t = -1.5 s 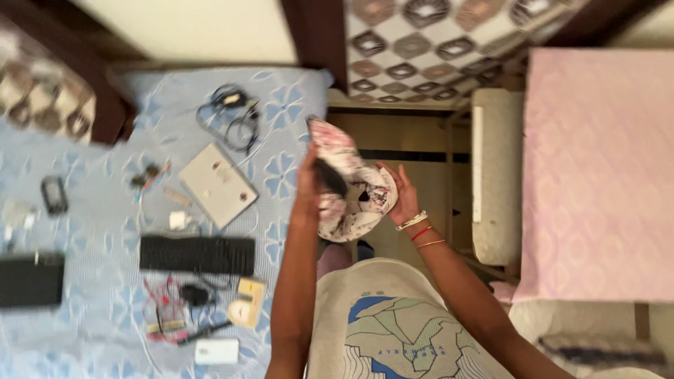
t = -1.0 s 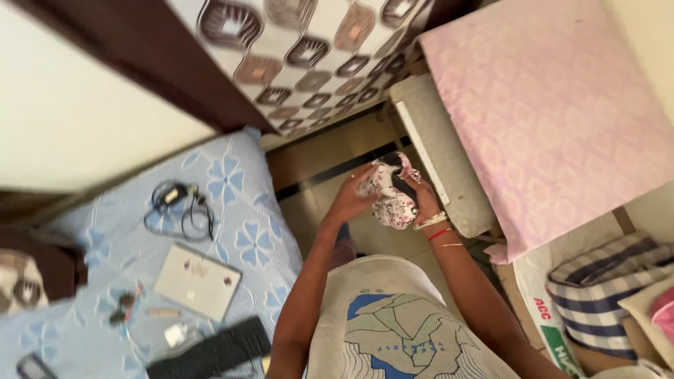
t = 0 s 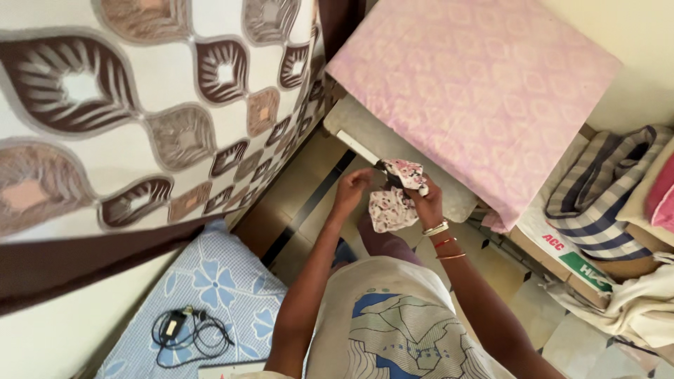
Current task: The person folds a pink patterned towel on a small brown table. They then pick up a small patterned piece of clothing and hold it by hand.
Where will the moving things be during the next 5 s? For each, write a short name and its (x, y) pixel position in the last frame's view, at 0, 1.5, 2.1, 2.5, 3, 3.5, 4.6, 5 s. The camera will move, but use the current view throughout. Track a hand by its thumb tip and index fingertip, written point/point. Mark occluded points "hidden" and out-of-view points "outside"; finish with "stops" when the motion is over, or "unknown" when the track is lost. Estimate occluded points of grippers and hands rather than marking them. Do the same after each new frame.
small floral cloth with black band: (396, 194) (453, 167) (454, 170) (446, 184) (456, 185) (453, 105) (374, 64) (394, 47)
pink patterned towel: (474, 95) (450, 91) (445, 93) (440, 95) (441, 99) (456, 94) (473, 94) (483, 99)
left hand: (365, 181)/(371, 171) (309, 72)/(310, 77) (298, 73)/(300, 76) (290, 86)/(284, 87) (287, 97)/(279, 103) (362, 95)/(356, 75) (366, 93)/(337, 60) (365, 90)/(355, 79)
right hand: (406, 188)/(408, 177) (481, 172)/(510, 192) (474, 190)/(468, 196) (456, 207)/(460, 208) (492, 204)/(483, 214) (469, 112)/(477, 114) (370, 90)/(356, 72) (383, 64)/(382, 40)

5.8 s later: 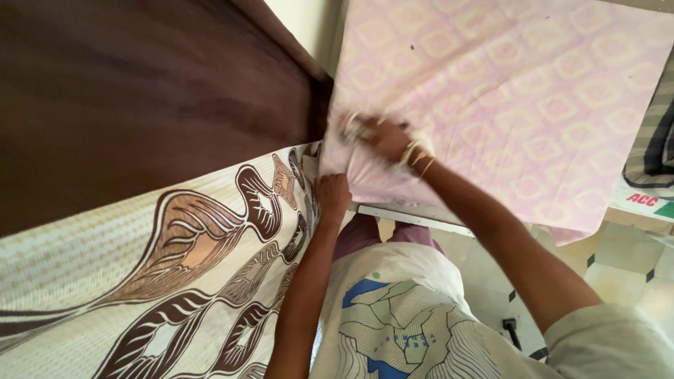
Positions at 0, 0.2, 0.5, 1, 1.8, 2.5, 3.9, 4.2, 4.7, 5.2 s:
small floral cloth with black band: (371, 133) (444, 91) (414, 120) (458, 176) (460, 146) (434, 111) stops
pink patterned towel: (495, 111) (492, 113) (485, 118) (469, 123) (505, 145) (516, 155) (495, 201) (500, 256) (504, 291) (543, 293)
left hand: (340, 188)/(343, 189) (338, 186)/(341, 188) (337, 180)/(334, 184) (331, 140)/(322, 140) (419, 206)/(410, 195) (429, 197)/(427, 197) (453, 206)/(443, 195) (486, 236)/(486, 218) (550, 219)/(549, 210) (576, 216)/(588, 214)
right hand: (364, 146)/(348, 138) (447, 86)/(445, 62) (402, 129)/(388, 112) (438, 195)/(426, 179) (460, 132)/(468, 123) (463, 150)/(472, 144) (497, 276)/(499, 274) (511, 311)/(514, 307) (513, 332)/(521, 326) (570, 335)/(575, 329)

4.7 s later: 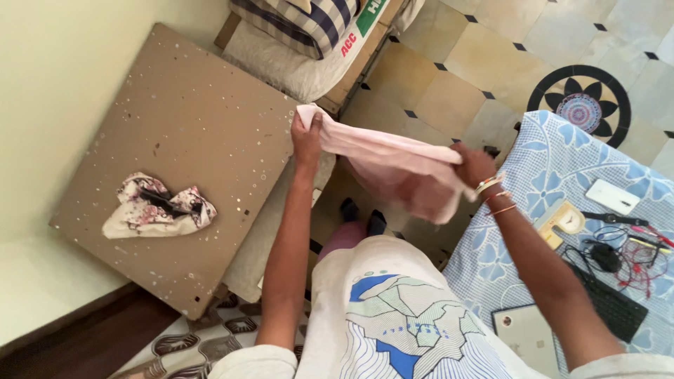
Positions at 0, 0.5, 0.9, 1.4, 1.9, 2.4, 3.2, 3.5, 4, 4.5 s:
pink patterned towel: (392, 166) (396, 139) (414, 104) (448, 92) (443, 106) (432, 129) (423, 151) (428, 155) (400, 119) (412, 159)
left hand: (317, 113)/(313, 108) (313, 95)/(316, 82) (314, 82)/(312, 65) (351, 143)/(347, 122) (351, 188)/(350, 184) (362, 218)/(354, 200) (351, 236)/(317, 265) (373, 235)/(372, 232) (364, 227)/(340, 211) (348, 252)/(327, 292)
right hand: (453, 162)/(452, 150) (466, 115)/(461, 109) (490, 92)/(493, 70) (539, 39)/(533, 36) (532, 19)/(529, 17) (484, 28)/(484, 18) (470, 9)/outside (469, 95)/(462, 90) (460, 78)/(457, 70) (467, 40)/(451, 20)

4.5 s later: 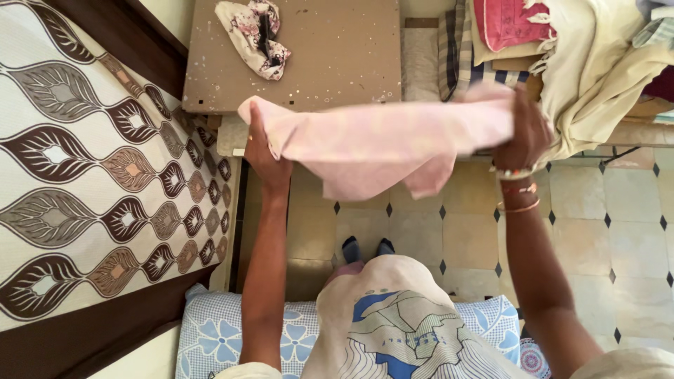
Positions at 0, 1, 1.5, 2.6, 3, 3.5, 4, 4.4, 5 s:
small floral cloth with black band: (255, 38) (255, 38) (255, 38) (255, 38) (255, 38) (255, 38) (262, 20) (272, 23) (231, 64)
pink patterned towel: (384, 139) (394, 105) (391, 89) (366, 72) (365, 41) (388, 5) (413, 33) (405, 105) (371, 137)
left hand: (290, 130)/(255, 116) (259, 98)/(262, 69) (250, 82)/(264, 79) (359, 59)/(368, 50) (365, 32)/(368, 7) (309, 65)/(288, 42) (296, 68)/(272, 46) (304, 69)/(281, 41) (254, 97)/(244, 89)
right hand: (484, 131)/(487, 109) (547, 69)/(551, 59) (512, 32)/(494, 34) (361, 38)/(364, 21) (356, 23)/(357, 5) outside (418, 29)/(418, 10) (402, 103)/(401, 90) (376, 134)/(378, 119)

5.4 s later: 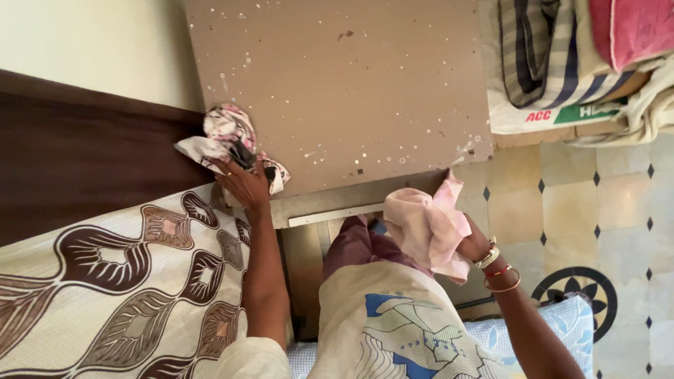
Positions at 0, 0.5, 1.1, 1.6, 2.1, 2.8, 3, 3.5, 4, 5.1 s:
small floral cloth with black band: (232, 145) (314, 124) (502, 131) (280, 158) (226, 122) (243, 3) outside outside (489, 72) (306, 30)
pink patterned towel: (428, 227) (438, 243) (483, 242) (469, 214) (451, 203) (433, 200) (432, 200) (454, 215) (466, 217) (460, 227)
left hand: (258, 161)/(225, 158) (344, 148)/(315, 135) (482, 159)/(487, 142) (305, 169)/(281, 162) (256, 134)/(230, 137) (273, 29)/(249, 19) (310, 13)/(288, 2) outside (473, 85)/(484, 80) (315, 84)/(298, 64)
right hand: (440, 236)/(437, 225) (455, 246)/(450, 234) (491, 249)/(485, 235) (481, 222)/(475, 217) (458, 208)/(452, 198) (437, 202)/(434, 182) (440, 200)/(436, 185) (459, 211)/(456, 198) (478, 222)/(476, 207) (476, 237)/(472, 227)

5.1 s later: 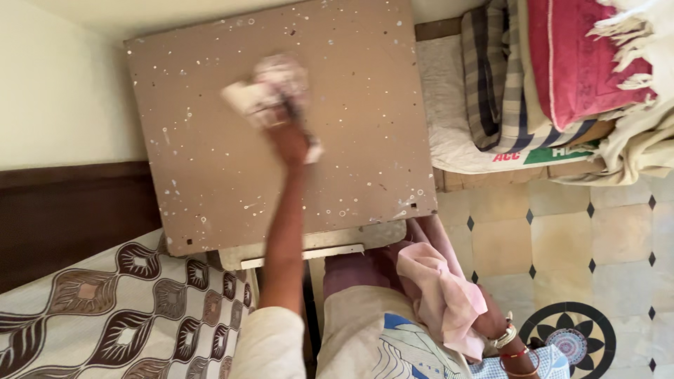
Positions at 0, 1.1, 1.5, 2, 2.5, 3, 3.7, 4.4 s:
small floral cloth with black band: (274, 97) (188, 214) (350, 171) (447, 231) (341, 243) (228, 268) (297, 240) (447, 272)
pink patterned towel: (438, 293) (438, 300) (446, 301) (470, 308) (475, 297) (454, 319) (460, 354) (531, 374)
left hand: (289, 143)/(271, 125) (210, 239)/(204, 213) (349, 204)/(345, 180) (430, 248)/(452, 239) (317, 250)/(329, 237) (233, 281)/(222, 256) (307, 257)/(299, 239) (424, 275)/(428, 258)
right hand: (453, 306)/(451, 292) (449, 310)/(446, 289) (453, 316)/(452, 293) (474, 316)/(479, 292) (480, 302)/(487, 278) (472, 326)/(480, 302) (471, 365)/(478, 336) outside/(523, 348)

